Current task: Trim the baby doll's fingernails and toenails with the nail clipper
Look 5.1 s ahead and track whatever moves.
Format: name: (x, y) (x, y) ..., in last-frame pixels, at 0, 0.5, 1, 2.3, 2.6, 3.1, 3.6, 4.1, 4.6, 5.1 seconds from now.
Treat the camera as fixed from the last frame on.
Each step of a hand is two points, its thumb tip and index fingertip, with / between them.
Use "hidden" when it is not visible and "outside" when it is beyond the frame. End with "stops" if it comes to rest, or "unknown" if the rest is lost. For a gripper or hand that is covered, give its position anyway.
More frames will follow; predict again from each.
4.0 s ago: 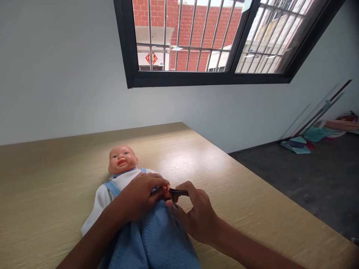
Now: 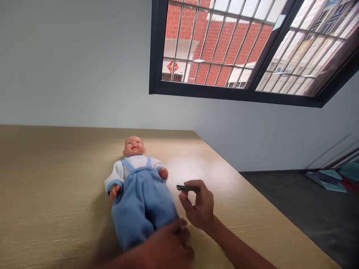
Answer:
metal nail clipper: (187, 189) (186, 195) (170, 195) (182, 178) (189, 172) (188, 175) (193, 193) (186, 222) (182, 224) (178, 222)
right hand: (181, 193)/(185, 186) (180, 199)/(183, 190) (169, 203)/(170, 190) (180, 177)/(183, 176) (187, 170)/(190, 170) (184, 179)/(188, 173) (187, 202)/(191, 190) (185, 239)/(186, 219) (177, 243)/(180, 223) (177, 239)/(176, 223)

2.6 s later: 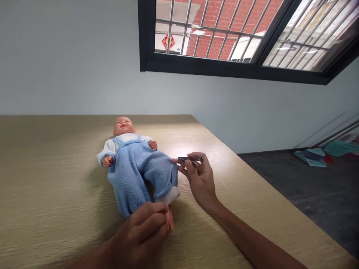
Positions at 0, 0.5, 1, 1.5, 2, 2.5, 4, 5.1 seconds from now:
metal nail clipper: (188, 160) (187, 164) (194, 187) (187, 224) (182, 225) (177, 225) (178, 220) (170, 220)
left hand: (164, 230)/(175, 232) (167, 224)/(177, 215) (166, 217)/(175, 209) (163, 211)/(173, 193) (166, 208)/(172, 209) (166, 207)/(169, 210) (166, 207)/(171, 209) (167, 208)/(171, 207)
right hand: (186, 158)/(189, 157) (182, 168)/(187, 161) (187, 197)/(192, 183) (185, 244)/(186, 220) (175, 249)/(180, 226) (176, 249)/(174, 227) (177, 243)/(177, 219) (166, 243)/(172, 218)

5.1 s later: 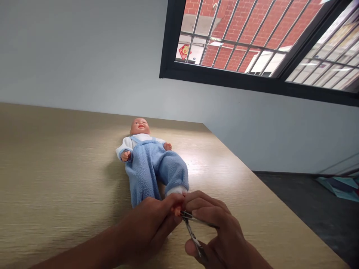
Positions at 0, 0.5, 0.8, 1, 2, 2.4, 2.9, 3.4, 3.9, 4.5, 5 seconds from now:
baby doll in blue overalls: (150, 161) (149, 161) (147, 162) (145, 162) (144, 163) (143, 163) (142, 164) (142, 164) (149, 161) (146, 159) (144, 160)
metal nail clipper: (192, 226) (183, 228) (181, 232) (180, 236) (171, 238) (183, 210) (173, 207) (167, 225) (168, 226) (178, 200) (168, 219)
left hand: (184, 215)/(185, 214) (183, 215)/(183, 218) (182, 216)/(182, 219) (183, 215)/(185, 221) (179, 214)/(180, 217) (177, 217)/(181, 220) (176, 220)/(182, 217) (172, 223)/(179, 217) (148, 200)/(156, 189) (146, 226)/(158, 203) (153, 210)/(152, 192)
right hand: (189, 249)/(193, 224) (176, 232)/(184, 232) (170, 235)/(181, 235) (181, 263)/(182, 232) (166, 231)/(168, 230) (173, 222)/(179, 212) (165, 214)/(177, 223) (159, 227)/(164, 230) (167, 230)/(167, 221) (173, 205)/(176, 196) (168, 231)/(171, 213)

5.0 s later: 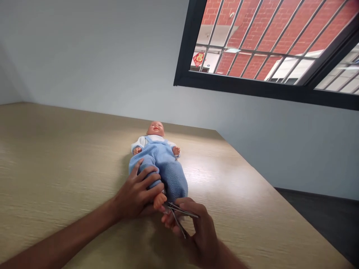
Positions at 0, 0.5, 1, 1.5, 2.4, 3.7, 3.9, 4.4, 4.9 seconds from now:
metal nail clipper: (179, 214) (178, 216) (175, 216) (168, 226) (166, 229) (164, 236) (165, 233) (162, 231) (160, 230)
left hand: (165, 205)/(163, 190) (163, 208)/(163, 196) stops
right hand: (178, 225)/(182, 209) (178, 226)/(179, 212) (176, 223)/(173, 211) (175, 227)/(163, 224) (174, 230)/(163, 224) (170, 233)/(161, 234) (168, 232)/(161, 227) (166, 232)/(158, 234) (167, 239)/(155, 234)

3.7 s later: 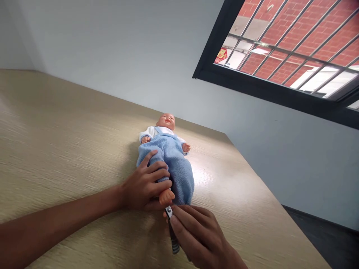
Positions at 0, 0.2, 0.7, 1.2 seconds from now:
metal nail clipper: (172, 226) (171, 223) (169, 221) (166, 220)
right hand: (178, 224)/(169, 224) (174, 223)/(169, 217) (173, 223)/(165, 223) (173, 229)/(162, 222)

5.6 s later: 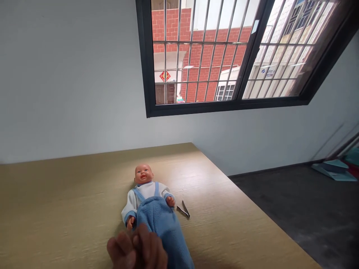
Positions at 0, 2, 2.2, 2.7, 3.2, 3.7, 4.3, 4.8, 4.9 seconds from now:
baby doll in blue overalls: (155, 217) (155, 217) (155, 217) (155, 217) (155, 217) (153, 219) (155, 228) (149, 224) (148, 226)
metal nail clipper: (184, 211) (184, 211) (184, 211) (184, 211) (184, 211) (182, 202) (161, 213) (136, 230) (136, 230)

